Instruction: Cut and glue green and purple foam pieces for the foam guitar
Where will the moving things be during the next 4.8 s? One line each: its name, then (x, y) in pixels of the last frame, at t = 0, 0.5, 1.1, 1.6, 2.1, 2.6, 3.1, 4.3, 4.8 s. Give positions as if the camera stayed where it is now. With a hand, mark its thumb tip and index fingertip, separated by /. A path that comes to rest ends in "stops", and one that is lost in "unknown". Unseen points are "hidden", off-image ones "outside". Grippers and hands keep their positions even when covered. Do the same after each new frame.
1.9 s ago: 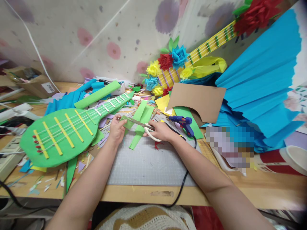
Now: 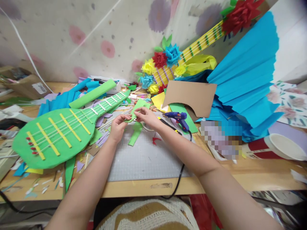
blue hot glue gun: (177, 118) (177, 118) (177, 118) (171, 112) (157, 112) (147, 119) (146, 121) stops
small green foam piece: (130, 118) (124, 118) (122, 121) (123, 120) (126, 117) (124, 118) (125, 119) stops
left hand: (129, 123)/(127, 120) (132, 119)/(124, 116) (126, 117)/(121, 117) (124, 116)/(121, 118) (128, 118)/(122, 114) (126, 119)/(124, 117) (124, 119)/(123, 119) (128, 120)/(127, 119) (127, 120)/(127, 119)
right hand: (134, 113)/(134, 113) (130, 115)/(131, 114) (174, 127)/(186, 128) (173, 118)/(178, 119) (161, 117)/(163, 119) (148, 123)/(151, 126) (146, 124)/(151, 129) (145, 125)/(150, 130) (146, 125)/(150, 125)

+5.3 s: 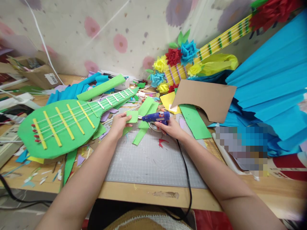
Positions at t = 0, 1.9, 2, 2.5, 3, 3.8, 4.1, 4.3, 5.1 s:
blue hot glue gun: (158, 118) hidden (163, 112) (161, 116) (172, 107) (171, 107) stops
left hand: (133, 117)/(133, 116) (135, 118)/(135, 117) (135, 117)/(134, 116) (134, 117)/(133, 111) (141, 117)/(136, 114) (141, 119)/(138, 115) (140, 120)/(136, 116) (138, 120)/(130, 112) (137, 120)/(129, 110)

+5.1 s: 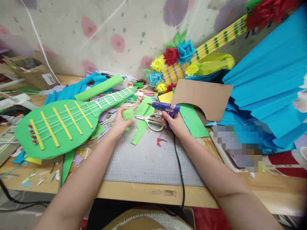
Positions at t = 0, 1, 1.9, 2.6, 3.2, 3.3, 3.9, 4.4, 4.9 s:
blue hot glue gun: (167, 108) (164, 110) (157, 112) (159, 111) (158, 111) (157, 111) (156, 112) (158, 110) (153, 112)
small green foam piece: (128, 114) (128, 121) (145, 122) (151, 122) (151, 123) (150, 124) (150, 124) (143, 121) (142, 122)
left hand: (136, 119)/(127, 110) (132, 114)/(135, 116) (149, 120)/(146, 116) (148, 126)/(146, 125) (149, 131)/(146, 129) (148, 129)/(145, 129) (149, 130)/(146, 128) (146, 125)/(139, 117) (148, 126)/(147, 117)
right hand: (162, 111)/(163, 118) (159, 114)/(160, 118) (149, 118)/(155, 114) (153, 118)/(156, 112) (153, 119)/(155, 112) (152, 119)/(154, 112) (151, 119)/(154, 112) (150, 119)/(155, 110) (146, 121)/(152, 112)

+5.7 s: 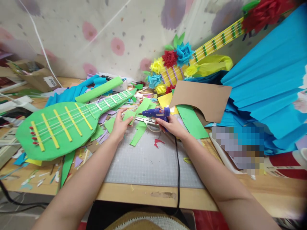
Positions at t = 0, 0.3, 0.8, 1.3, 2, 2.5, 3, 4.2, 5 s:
blue hot glue gun: (158, 114) (158, 115) (157, 115) (156, 115) (155, 117) (154, 118) (152, 120) (168, 108) (174, 104)
left hand: (134, 116)/(128, 108) (136, 118)/(130, 110) (137, 119)/(131, 112) (137, 120)/(132, 111) (136, 119)/(132, 112) (136, 119)/(132, 111) (136, 119)/(132, 111) (136, 118)/(133, 115) (140, 123)/(134, 113)
right hand: (156, 119)/(158, 123) (154, 121)/(156, 121) (153, 119)/(158, 125) (153, 120)/(156, 124) (152, 122)/(153, 124) (151, 124)/(153, 126) (149, 126)/(152, 128) (167, 110)/(164, 120) (173, 106)/(170, 113)

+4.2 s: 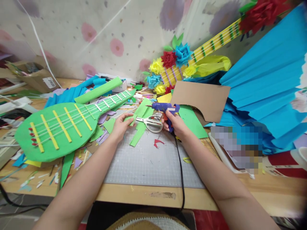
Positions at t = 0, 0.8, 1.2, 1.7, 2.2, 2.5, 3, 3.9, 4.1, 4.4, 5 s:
blue hot glue gun: (167, 109) (174, 105) (174, 104) (175, 104) (194, 103) (181, 113) (177, 114) (174, 124) stops
small green foam piece: (130, 119) (131, 118) (127, 117) (127, 117) (124, 115) (126, 117) (132, 123) (137, 128) (136, 127) (139, 122) (138, 118)
left hand: (136, 118)/(133, 116) (139, 123)/(134, 114) (134, 118)/(128, 120) (136, 120)/(124, 119) (130, 114)/(121, 117) (123, 109)/(132, 113) (131, 115)/(133, 116) (138, 118)/(137, 121) (135, 115)/(135, 120) (139, 119)/(135, 121) (142, 123)/(138, 122)
right hand: (166, 110)/(163, 121) (173, 106)/(169, 114) (174, 105)/(170, 114) (173, 105)/(170, 114) (186, 108)/(187, 109) (176, 117)/(178, 115) (181, 112)/(195, 99) (138, 125)/(142, 123) (138, 124)/(142, 122) (140, 121)/(144, 118) (140, 125)/(145, 122)

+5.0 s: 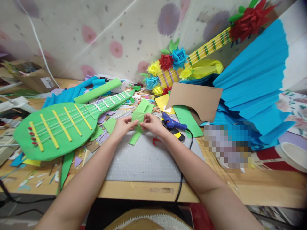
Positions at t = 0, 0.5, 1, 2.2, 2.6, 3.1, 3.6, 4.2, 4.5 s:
small green foam piece: (138, 118) (138, 118) (140, 117) (143, 120) (148, 116) (142, 115) (138, 117) (136, 117) (135, 117)
small green foam piece: (110, 125) (110, 125) (110, 125) (137, 120) (131, 120) (127, 118) stops
left hand: (141, 122)/(138, 121) (135, 117)/(133, 119) unknown
right hand: (139, 125)/(144, 122) (139, 119)/(143, 122) (142, 119)/(146, 119) (144, 120)/(146, 121) (150, 115)/(150, 116) (144, 115)/(145, 112) (139, 118)/(141, 113) (137, 119)/(140, 115) (136, 119)/(140, 116)

